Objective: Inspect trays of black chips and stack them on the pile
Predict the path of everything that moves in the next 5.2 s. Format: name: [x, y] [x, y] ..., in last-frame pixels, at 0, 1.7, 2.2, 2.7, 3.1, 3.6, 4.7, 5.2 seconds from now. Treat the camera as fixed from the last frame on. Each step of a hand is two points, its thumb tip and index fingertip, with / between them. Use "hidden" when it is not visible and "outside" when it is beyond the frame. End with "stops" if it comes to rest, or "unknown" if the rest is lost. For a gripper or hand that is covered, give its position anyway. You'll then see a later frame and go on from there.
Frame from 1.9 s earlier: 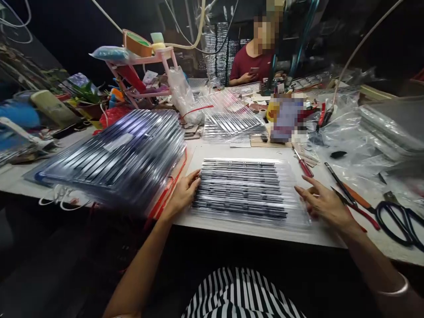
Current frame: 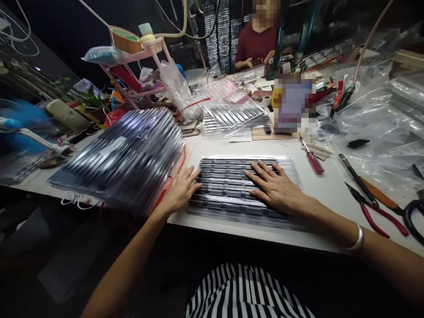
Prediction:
clear ribbed plastic lid: [244, 187] [239, 192] [237, 192] [237, 192] [237, 192] [239, 191] [284, 134] [308, 132]
right hand: [250, 191]/[245, 172] [287, 175]/[291, 184] [270, 189]/[261, 176] [212, 179]/[219, 160] [273, 192]/[276, 173] [289, 188]/[293, 175] [346, 176]/[334, 164] [354, 185]/[345, 172]

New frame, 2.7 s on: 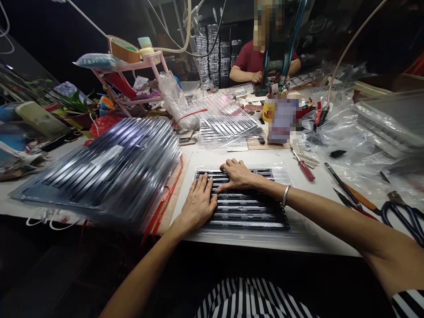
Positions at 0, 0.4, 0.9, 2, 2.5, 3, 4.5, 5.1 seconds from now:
clear ribbed plastic lid: [242, 201] [242, 201] [243, 201] [280, 146] [301, 144] [278, 140] [244, 203] [241, 199]
left hand: [216, 196]/[212, 179] [194, 198]/[196, 184] [193, 199]/[195, 189] [185, 196]/[186, 186] [205, 209]/[194, 190] unknown
right hand: [215, 190]/[220, 170] [276, 200]/[275, 182] [291, 196]/[292, 184] [338, 183]/[326, 173] [343, 191]/[335, 179] [340, 186]/[336, 176] [306, 224]/[303, 195] [256, 216]/[253, 187]

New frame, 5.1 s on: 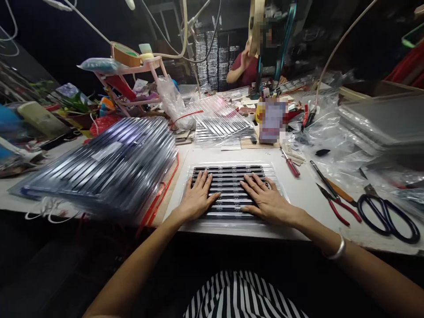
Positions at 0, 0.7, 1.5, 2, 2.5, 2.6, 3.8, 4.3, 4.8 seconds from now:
clear tray of black chips: [229, 193] [233, 210] [231, 180] [231, 197] [231, 195] [231, 195] [261, 207] [292, 227] outside
clear ribbed plastic lid: [231, 192] [235, 209] [233, 180] [232, 195] [233, 194] [233, 194] [262, 206] [294, 226] outside
left hand: [217, 191]/[210, 174] [178, 220]/[190, 204] unknown
right hand: [243, 207]/[241, 181] [299, 218]/[281, 202] [287, 163]/[288, 171] [259, 183]/[264, 176] [230, 196]/[232, 173] [230, 197]/[232, 174] [300, 235]/[302, 217] outside/[355, 289] outside

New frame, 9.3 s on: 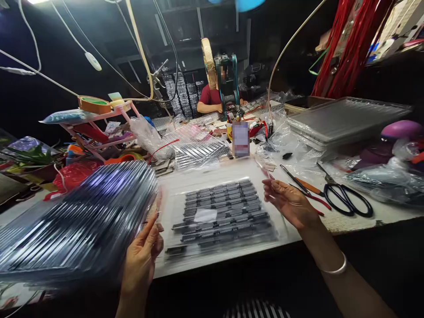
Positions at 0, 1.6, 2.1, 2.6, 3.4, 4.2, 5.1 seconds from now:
clear ribbed plastic lid: [212, 205] [83, 154] [106, 193] [130, 189] [143, 191] [124, 188] [140, 178]
small white paper label: [205, 216] [205, 216] [205, 216] [205, 216] [206, 216] [259, 166] [259, 166]
left hand: [160, 227]/[157, 215] [78, 221]/[75, 227] [93, 219]/[103, 211] [178, 231]/[170, 216] [158, 213]/[160, 209] [101, 203]/[135, 197] [199, 233]/[188, 210]
right hand: [274, 184]/[265, 183] [287, 209]/[282, 208] [280, 205]/[276, 203] [267, 220]/[260, 213] [213, 215]/[215, 213] [267, 195]/[263, 194] [275, 173]/[274, 175]

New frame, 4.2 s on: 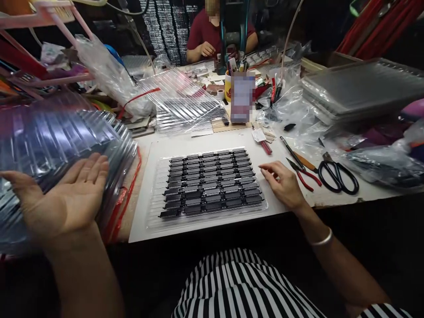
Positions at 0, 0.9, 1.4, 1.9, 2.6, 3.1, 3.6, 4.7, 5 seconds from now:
clear ribbed plastic lid: [53, 146] [76, 132] stops
orange utility knife: [305, 162] [304, 160] [304, 159] [288, 162] [254, 169] [236, 181] [235, 182] stops
left hand: [17, 166]/[88, 161] [183, 202]/[170, 179] [187, 202]/[176, 179] [192, 199]/[190, 182] [220, 183]/[222, 185] stops
right hand: [263, 169]/[258, 167] [274, 144]/[271, 147] [307, 161]/[305, 162] unknown

